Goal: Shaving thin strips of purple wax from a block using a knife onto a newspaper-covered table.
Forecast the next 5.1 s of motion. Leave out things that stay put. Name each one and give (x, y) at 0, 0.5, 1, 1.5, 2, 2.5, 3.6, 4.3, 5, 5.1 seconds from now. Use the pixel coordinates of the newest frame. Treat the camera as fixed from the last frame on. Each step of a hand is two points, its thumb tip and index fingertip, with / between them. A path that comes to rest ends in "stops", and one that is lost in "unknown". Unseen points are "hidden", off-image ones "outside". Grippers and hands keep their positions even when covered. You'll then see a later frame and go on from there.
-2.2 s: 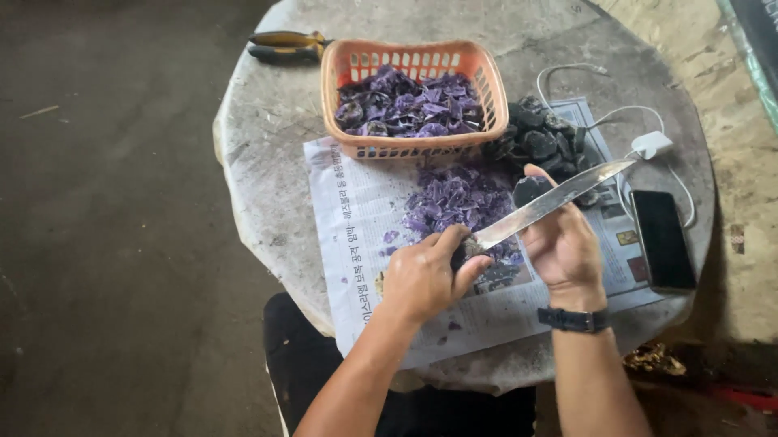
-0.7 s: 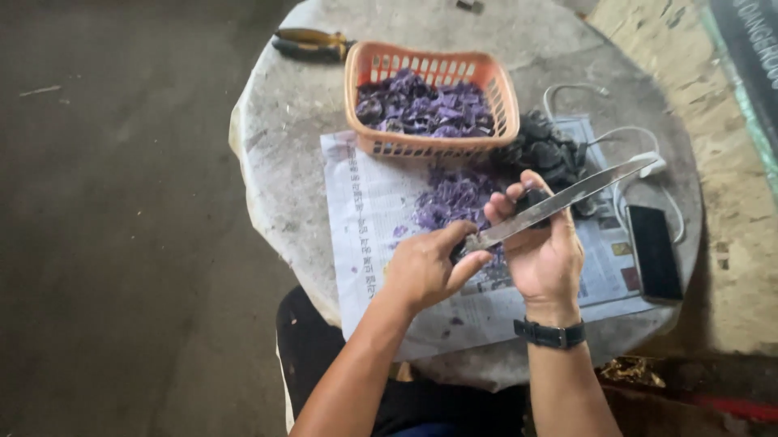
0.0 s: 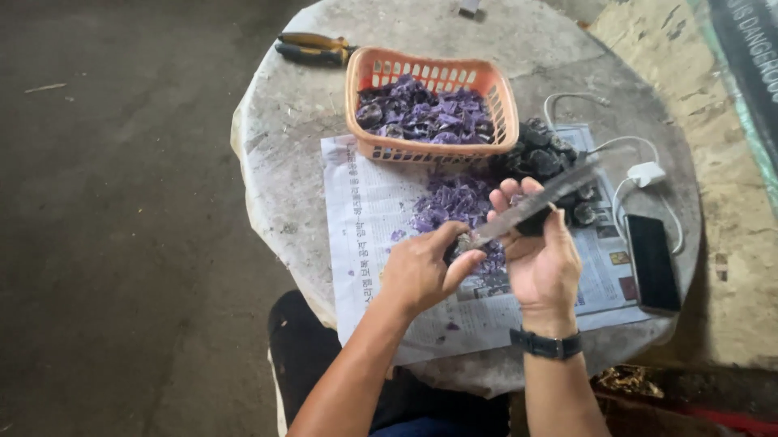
long steel knife: (525, 209) (510, 185) (501, 191) (547, 213) (542, 213) (549, 214) (549, 213) (548, 217) (554, 221) (557, 223)
left hand: (479, 256)/(466, 231) (474, 246)/(460, 225) (470, 246)/(456, 222) (482, 265)/(470, 234) (483, 266)/(470, 236) (484, 267)/(471, 236) (485, 262)/(471, 237) (483, 262)/(470, 239) (486, 268)/(472, 241) (488, 271)/(474, 242)
right hand: (562, 211)/(528, 183) (558, 216)/(540, 197) (545, 205)/(538, 221) (548, 214)/(527, 180) (543, 205)/(537, 211) (546, 202)/(533, 208) (538, 222)/(538, 196) (547, 219)/(539, 192) (556, 222)/(534, 185) (558, 221)/(532, 186)

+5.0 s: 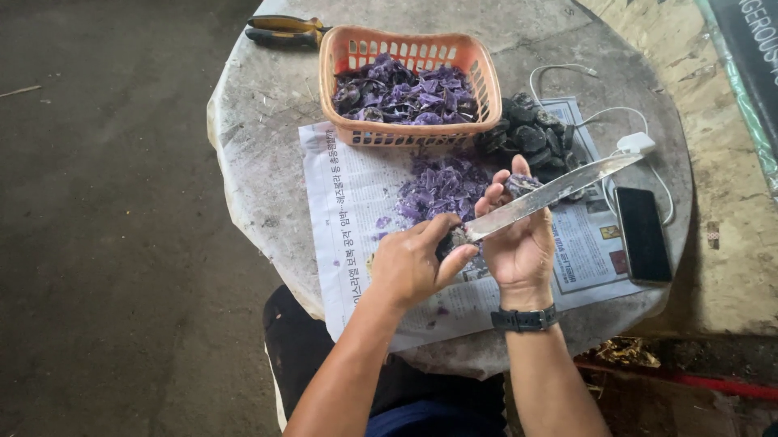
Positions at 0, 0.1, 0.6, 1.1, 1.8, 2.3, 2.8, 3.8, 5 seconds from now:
right hand: (542, 199)/(519, 163) (544, 199)/(518, 164) (536, 194)/(522, 164) (551, 194)/(525, 165) (547, 196)/(523, 164) (543, 194)/(519, 161) (549, 197)/(526, 166) (544, 194)/(524, 180) (553, 194)/(537, 162)

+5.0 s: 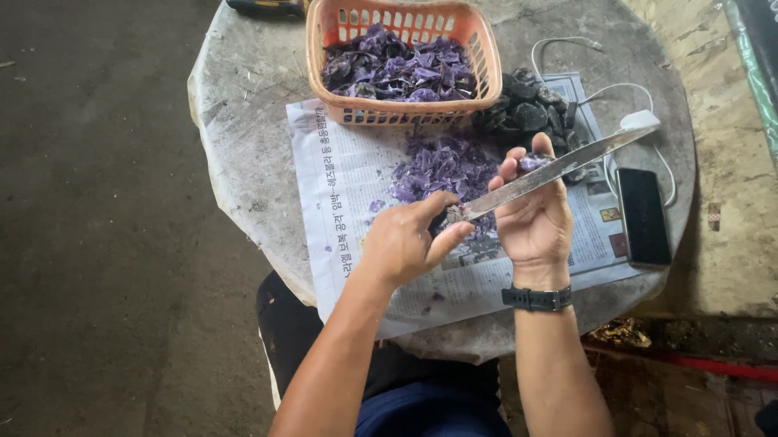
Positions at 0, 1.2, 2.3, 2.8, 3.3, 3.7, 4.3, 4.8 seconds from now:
long steel knife: (543, 176) (533, 171) (528, 160) (526, 161) (530, 162) (540, 176) (548, 182) (544, 183)
dark waxy disc: (536, 164) (531, 160) (529, 169) (535, 166) (534, 169) (541, 166) (545, 168) (609, 141)
right hand: (555, 173)/(540, 139) (533, 177)/(552, 132) (527, 190)/(529, 142) (545, 179)/(532, 140) (531, 186)/(538, 137) (554, 179)/(541, 135) (567, 178)/(537, 140) (613, 152)/(632, 115)

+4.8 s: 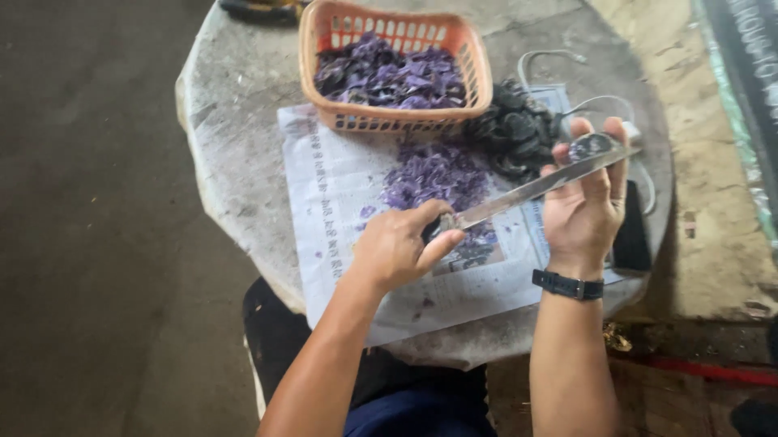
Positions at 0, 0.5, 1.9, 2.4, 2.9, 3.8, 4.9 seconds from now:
dark waxy disc: (592, 151) (647, 155) (656, 164) (581, 159) (551, 164) (548, 168) (541, 155)
right hand: (596, 161)/(614, 126) (628, 177)/(663, 129) (683, 176)/(646, 140) (606, 168)/(569, 147) (572, 171)/(554, 140) (578, 168)/(551, 143) (568, 160)/(541, 129)

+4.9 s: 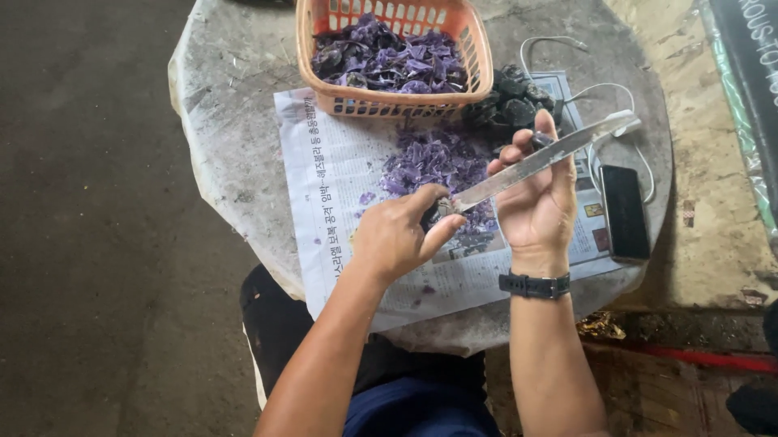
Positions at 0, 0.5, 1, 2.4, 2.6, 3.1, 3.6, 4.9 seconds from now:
long steel knife: (530, 166) (530, 170) (513, 162) (478, 136) (465, 125) (458, 127) (448, 120) (531, 188)
dark waxy disc: (543, 143) (551, 151) (563, 151) hidden hidden hidden hidden hidden
dark waxy disc: (326, 62) (326, 62) (326, 62) (326, 62) (326, 62) (326, 52) (315, 35) (514, 187)
left hand: (459, 221)/(444, 197) (460, 224)/(444, 199) (452, 217)/(439, 196) (441, 205)/(423, 181) (428, 206)/(413, 182) (421, 212)/(407, 179) (405, 217)/(398, 178) (457, 237)/(452, 208)
right hand: (571, 148)/(543, 117) (568, 156)/(562, 119) (579, 164)/(555, 117) (524, 98)/(537, 83) (508, 84)/(520, 73) (346, 70)/(339, 57) (320, 27)/(320, 27) (519, 196)/(506, 153)

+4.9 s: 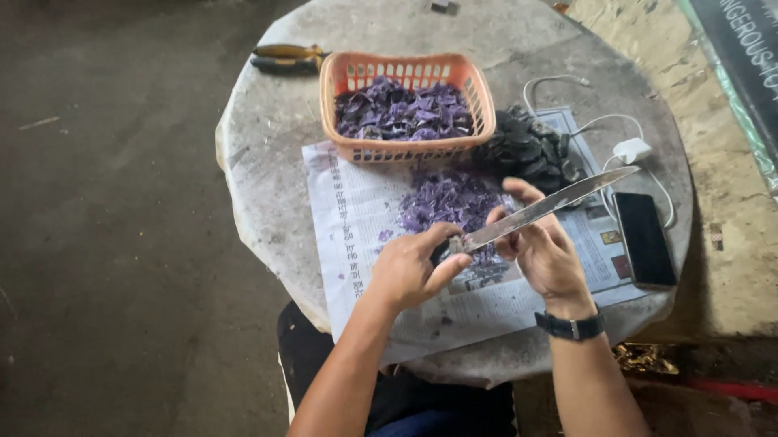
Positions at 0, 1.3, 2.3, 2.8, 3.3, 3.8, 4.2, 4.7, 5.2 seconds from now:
dark waxy disc: (515, 212) (518, 210) (515, 217) (514, 221) (516, 214) (507, 206) (506, 199) (514, 201) (524, 199)
right hand: (523, 220)/(510, 181) (533, 215)/(509, 194) (524, 225)/(512, 199) (527, 235)/(517, 206) (539, 224)/(511, 192) (528, 212)/(513, 185) (546, 191)/(508, 173) (577, 210)/(512, 191) (568, 212)/(511, 198)

